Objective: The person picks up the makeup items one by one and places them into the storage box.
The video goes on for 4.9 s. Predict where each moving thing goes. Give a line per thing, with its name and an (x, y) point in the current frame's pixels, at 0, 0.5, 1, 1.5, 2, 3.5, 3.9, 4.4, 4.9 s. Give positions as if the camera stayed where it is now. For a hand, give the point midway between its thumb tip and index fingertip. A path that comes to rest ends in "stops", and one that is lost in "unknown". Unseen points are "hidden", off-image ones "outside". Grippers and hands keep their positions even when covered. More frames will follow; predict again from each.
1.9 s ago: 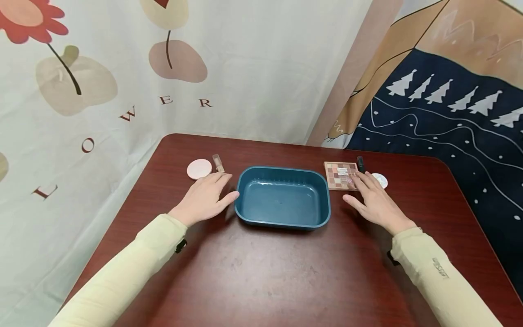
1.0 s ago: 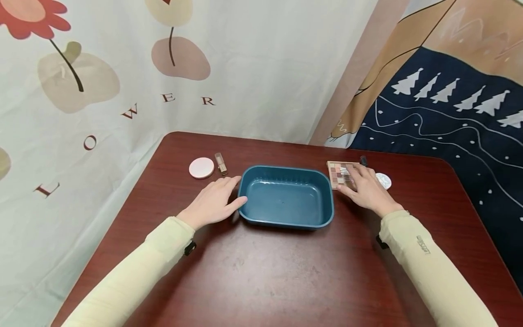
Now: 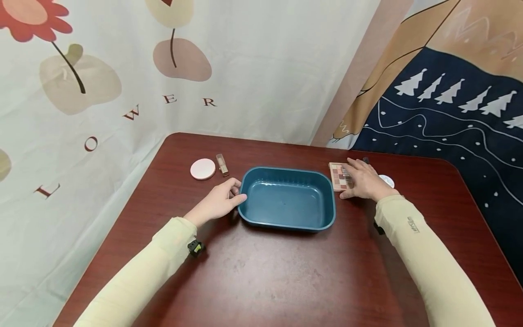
square eyeshadow palette: (347, 177) (347, 177) (348, 176) (349, 177) (349, 177) (347, 168) (344, 167) (334, 167) (324, 168)
left hand: (236, 193) (233, 205) (233, 209) stops
right hand: (334, 180) (333, 180) (334, 179) (333, 179) (334, 181) (335, 167) (331, 166) (322, 167) (310, 170)

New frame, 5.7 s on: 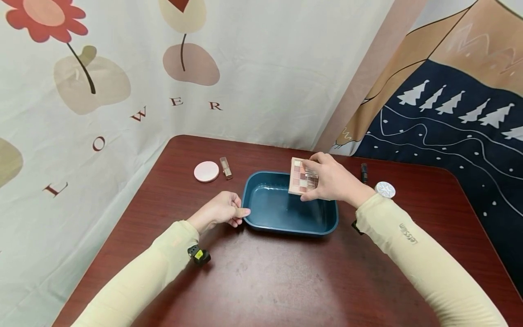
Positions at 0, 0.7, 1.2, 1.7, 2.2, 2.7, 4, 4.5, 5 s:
square eyeshadow palette: (310, 178) (295, 187) (290, 192) (286, 195) (280, 196) (274, 200) (271, 203) stops
right hand: (295, 180) (280, 192) (274, 196) (269, 198) (265, 203) (260, 208) stops

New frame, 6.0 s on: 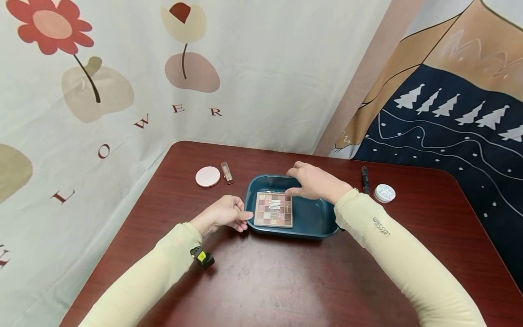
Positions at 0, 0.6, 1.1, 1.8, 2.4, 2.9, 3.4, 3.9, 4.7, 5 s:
black makeup pen: (365, 182) (365, 182) (365, 182) (365, 182) (365, 182) (365, 182) (364, 181) (362, 181) (355, 178) (354, 174)
right hand: (280, 186) (308, 172) (336, 174) (356, 181) (359, 188) (359, 189) (358, 191) (357, 192) (358, 190) (357, 186)

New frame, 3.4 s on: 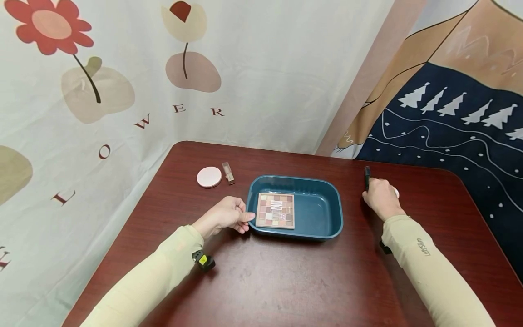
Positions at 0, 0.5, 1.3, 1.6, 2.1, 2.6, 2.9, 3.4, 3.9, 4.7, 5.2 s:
black makeup pen: (368, 182) (366, 182) (359, 179) (358, 174) (354, 168) (351, 165) (349, 162) (341, 158) (330, 158) (306, 162) (295, 168)
right hand: (361, 192) (360, 193) (361, 191) (360, 187) (358, 180) (356, 176) (354, 172) (348, 168) (338, 166) (314, 169) (303, 174)

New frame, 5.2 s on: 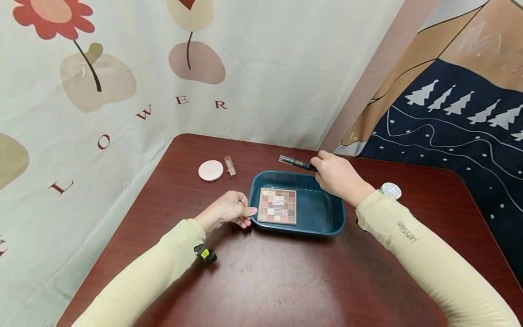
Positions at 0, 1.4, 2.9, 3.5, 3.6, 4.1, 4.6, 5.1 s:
black makeup pen: (300, 164) (286, 187) stops
right hand: (307, 170) (291, 187) (294, 186) (311, 174) (316, 170) (337, 166) (351, 166) (357, 167)

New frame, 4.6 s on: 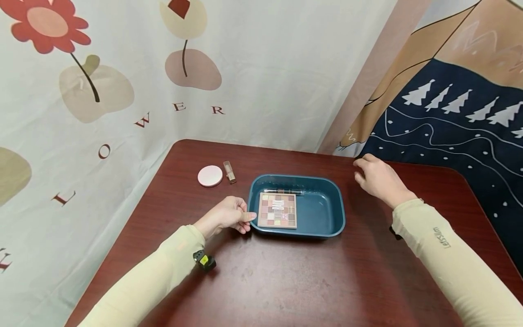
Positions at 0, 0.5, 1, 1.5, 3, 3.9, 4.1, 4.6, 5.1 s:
small round white compact: (391, 192) (391, 192) (391, 192) (391, 192) (390, 191) (389, 190) (389, 189) (387, 186) (379, 183)
right hand: (350, 168) (356, 168) (362, 171) (371, 174) (379, 190) (380, 187) (379, 186) (377, 182) (369, 179)

